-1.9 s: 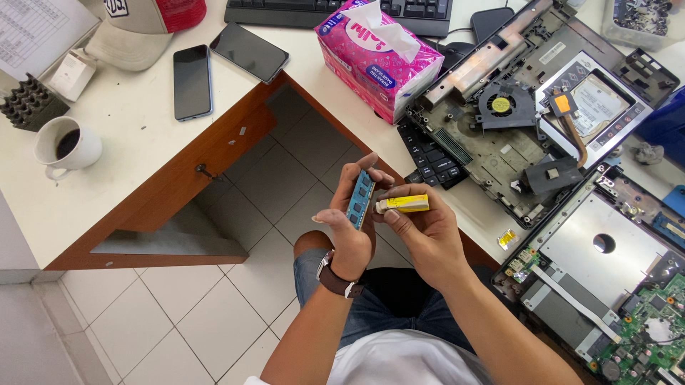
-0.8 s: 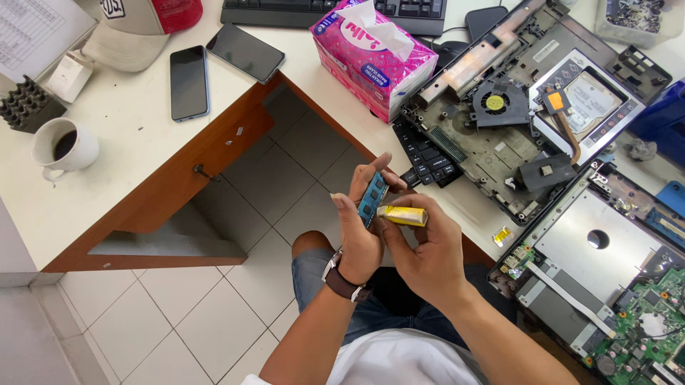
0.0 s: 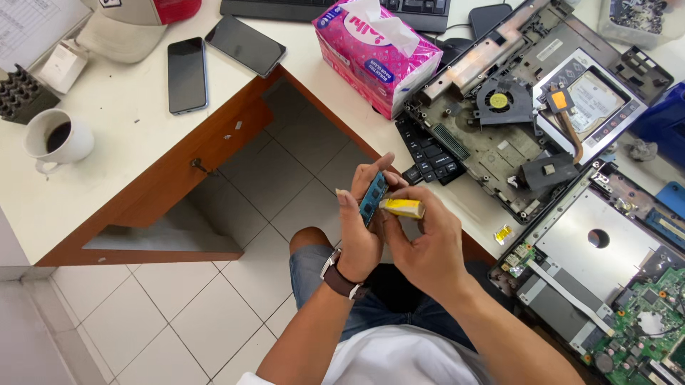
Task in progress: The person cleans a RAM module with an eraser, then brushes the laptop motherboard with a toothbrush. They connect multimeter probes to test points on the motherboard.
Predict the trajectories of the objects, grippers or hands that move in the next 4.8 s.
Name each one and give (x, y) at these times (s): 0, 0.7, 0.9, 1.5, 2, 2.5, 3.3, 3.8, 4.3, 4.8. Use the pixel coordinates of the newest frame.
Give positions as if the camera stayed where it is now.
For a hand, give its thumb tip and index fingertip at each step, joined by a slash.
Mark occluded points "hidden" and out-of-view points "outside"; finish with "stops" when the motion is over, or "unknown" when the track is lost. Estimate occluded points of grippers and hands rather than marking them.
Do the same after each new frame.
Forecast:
light blue RAM module: (372, 198) (373, 202) (373, 202) (361, 194) (365, 196) (372, 201) (379, 198) (372, 204) (369, 204) (352, 203)
eraser in yellow sleeve: (401, 207) (398, 215) (398, 216) (426, 193) (409, 201) (413, 210) (412, 207) (398, 222) (411, 200) (412, 199)
left hand: (335, 194)/(386, 155) (339, 196)/(389, 159) (341, 195)/(389, 162) (319, 182)/(378, 154) (326, 194)/(379, 154) (338, 200)/(383, 158) (352, 187)/(386, 154) (346, 196)/(386, 165) (346, 196)/(385, 167) (320, 193)/(365, 164)
right hand: (386, 211)/(392, 195) (382, 217)/(387, 203) (382, 216)/(385, 203) (408, 196)/(413, 186) (399, 208)/(404, 193) (389, 216)/(398, 200) (389, 208)/(393, 197) (380, 224)/(380, 214) (394, 196)/(391, 186) (390, 205)/(394, 193)

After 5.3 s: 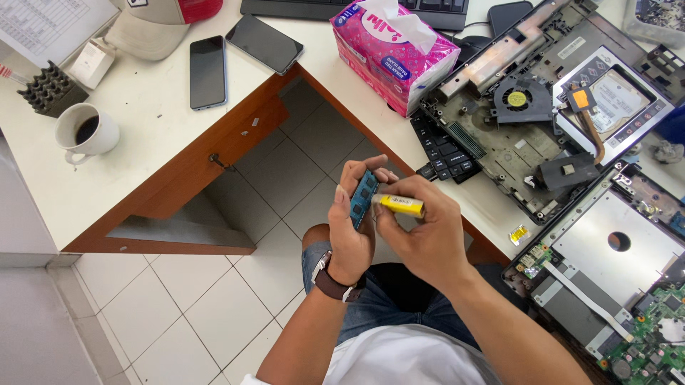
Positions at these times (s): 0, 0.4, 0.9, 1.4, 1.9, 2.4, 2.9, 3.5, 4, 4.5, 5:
eraser in yellow sleeve: (398, 204) (394, 213) (416, 180) (419, 186) (412, 188) (404, 210) (401, 209) (403, 209) (403, 209) (398, 207) (404, 212)
left hand: (336, 193)/(383, 160) (338, 196)/(377, 165) (334, 194)/(376, 165) (337, 195)/(371, 169) (344, 194)/(375, 170) (326, 193)/(376, 164) (336, 196)/(373, 159) (346, 196)/(387, 161) (336, 192)/(372, 160) (340, 195)/(379, 165) (348, 190)/(385, 172)
right hand: (376, 206)/(379, 197) (378, 214)/(376, 205) (400, 178)/(403, 169) (397, 192)/(400, 178) (393, 194)/(392, 177) (383, 219)/(384, 203) (377, 216)/(383, 201) (385, 208)/(385, 197) (378, 210)/(378, 206) (376, 206)/(372, 204) (373, 209)/(373, 212)

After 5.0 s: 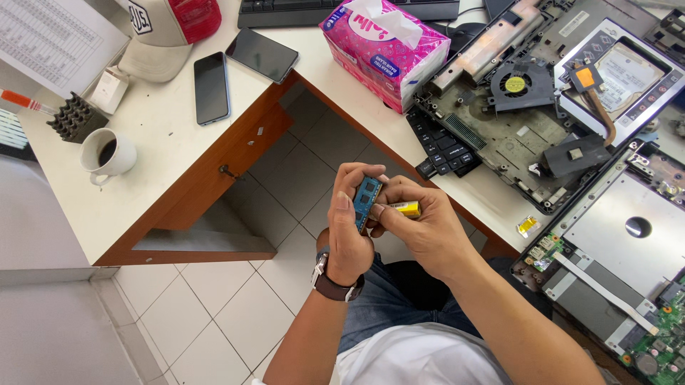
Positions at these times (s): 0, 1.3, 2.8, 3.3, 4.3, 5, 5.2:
light blue RAM module: (365, 201) (364, 202) (360, 198) (365, 191) (446, 174) (472, 179) (505, 187)
eraser in yellow sleeve: (400, 210) (399, 212) (398, 189) (382, 217) (477, 199) (516, 226) (548, 233)
left hand: (340, 193)/(378, 171) (344, 192)/(378, 176) (343, 189)/(371, 167) (310, 193)/(381, 158) (426, 179)/(441, 201) (461, 197)/(468, 184) (502, 188)/(513, 202)
right hand: (369, 209)/(369, 212) (380, 216)/(382, 203) (380, 188)/(389, 178) (369, 213)/(366, 207) (458, 174)/(452, 180) (482, 205)/(477, 204) (523, 215)/(518, 221)

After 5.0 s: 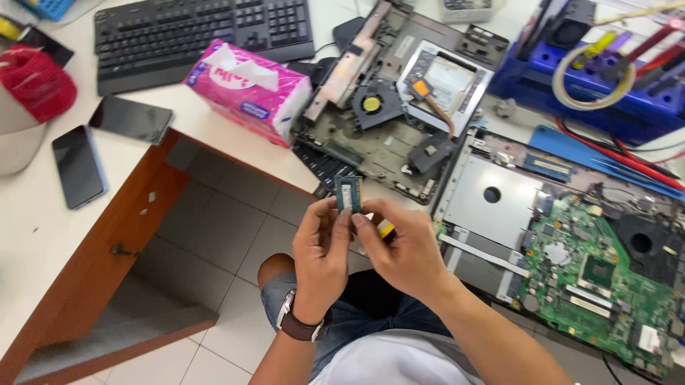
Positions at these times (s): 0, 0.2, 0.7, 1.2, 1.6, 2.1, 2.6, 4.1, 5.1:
light blue RAM module: (348, 196) (375, 196) (497, 195) (493, 196) (490, 197) stops
dark blue RAM module: (548, 168) (548, 168) (548, 168) (548, 168) (553, 163) (519, 184) (379, 187) (310, 215) (314, 221)
eraser in yellow sleeve: (385, 229) (413, 226) (533, 203) (564, 193) (588, 186) (591, 210) (423, 221) (345, 194) (331, 220)
left hand: (338, 216)/(343, 203) (366, 199)/(380, 208) (511, 217)/(517, 162) (537, 184)/(527, 164) (560, 161)/(552, 134) (516, 167)/(528, 137) (378, 208)/(354, 156) (275, 214)/(310, 184) (297, 220)/(315, 193)
right hand: (354, 219)/(350, 219) (391, 217)/(389, 223) (519, 196)/(503, 204) (582, 179)/(582, 191) (578, 177)/(580, 176) (561, 196)/(550, 195) (399, 204)/(395, 208) (339, 201)/(340, 184) (318, 223)/(329, 212)

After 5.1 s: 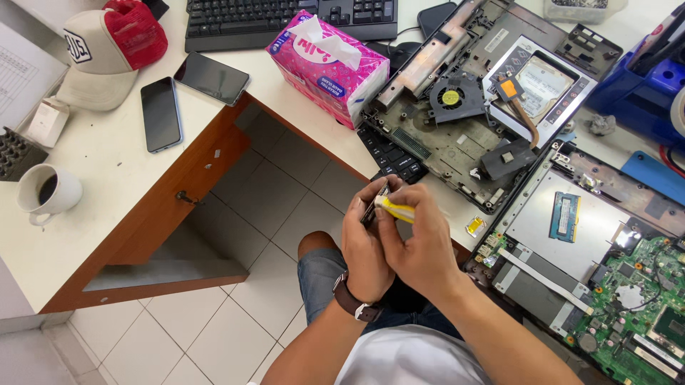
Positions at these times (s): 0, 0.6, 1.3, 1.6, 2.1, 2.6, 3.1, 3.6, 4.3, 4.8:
dark blue RAM module: (374, 206) (370, 210) (365, 208) (367, 203) (362, 197) (358, 201) (351, 199) (360, 200) (353, 195) (340, 199)
eraser in yellow sleeve: (396, 209) (406, 191) (382, 207) (382, 202) (369, 211) (392, 174) (393, 179) (388, 180) (358, 207) (395, 175)
left hand: (361, 202)/(383, 179) (353, 207)/(377, 186) (351, 203)/(374, 181) (352, 200)/(373, 179) (344, 199)/(365, 179) (340, 195)/(362, 175) (327, 191)/(357, 174) (340, 192)/(366, 175) (336, 199)/(358, 179) (315, 193)/(329, 165)
right hand: (382, 210)/(395, 200) (393, 190)/(409, 181) (370, 210)/(380, 198) (369, 208)/(377, 195) (356, 215)/(365, 200) (381, 175)/(390, 165) (379, 186)/(388, 170) (377, 181)/(385, 168) (343, 208)/(350, 198) (380, 176)/(390, 160)

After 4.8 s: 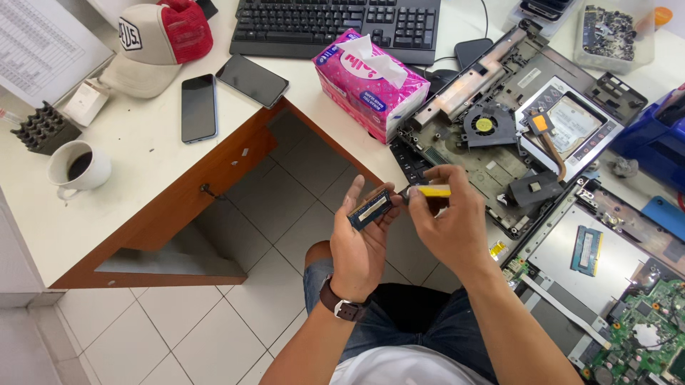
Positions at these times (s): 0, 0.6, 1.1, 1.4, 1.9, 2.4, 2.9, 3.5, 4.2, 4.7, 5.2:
dark blue RAM module: (370, 210) (379, 205) (379, 206) (382, 229) (363, 210) (373, 211) (376, 213) (378, 214) (369, 214) (370, 214) (372, 207)
eraser in yellow sleeve: (430, 191) (410, 228) (418, 228) (417, 216) (416, 198) (406, 198) (409, 198) (410, 200) (390, 214) (392, 209) (379, 226)
left hand: (349, 200)/(363, 176) (356, 204)/(371, 175) (380, 211)/(361, 166) (360, 185)/(402, 198) (320, 193)/(383, 188) (343, 200)/(386, 188) (357, 198)/(391, 191) (343, 203)/(391, 191) (341, 203)/(385, 188) (344, 203)/(382, 191) (348, 205)/(383, 192)
right hand: (416, 191)/(427, 177) (396, 229)/(398, 181) (388, 220)/(380, 223) (404, 227)/(397, 231) (406, 201)/(404, 188) (392, 200)/(394, 191) (394, 199)/(399, 191) (394, 198)/(401, 191) (377, 211)/(384, 204) (378, 208)/(385, 202) (361, 225)/(368, 219)

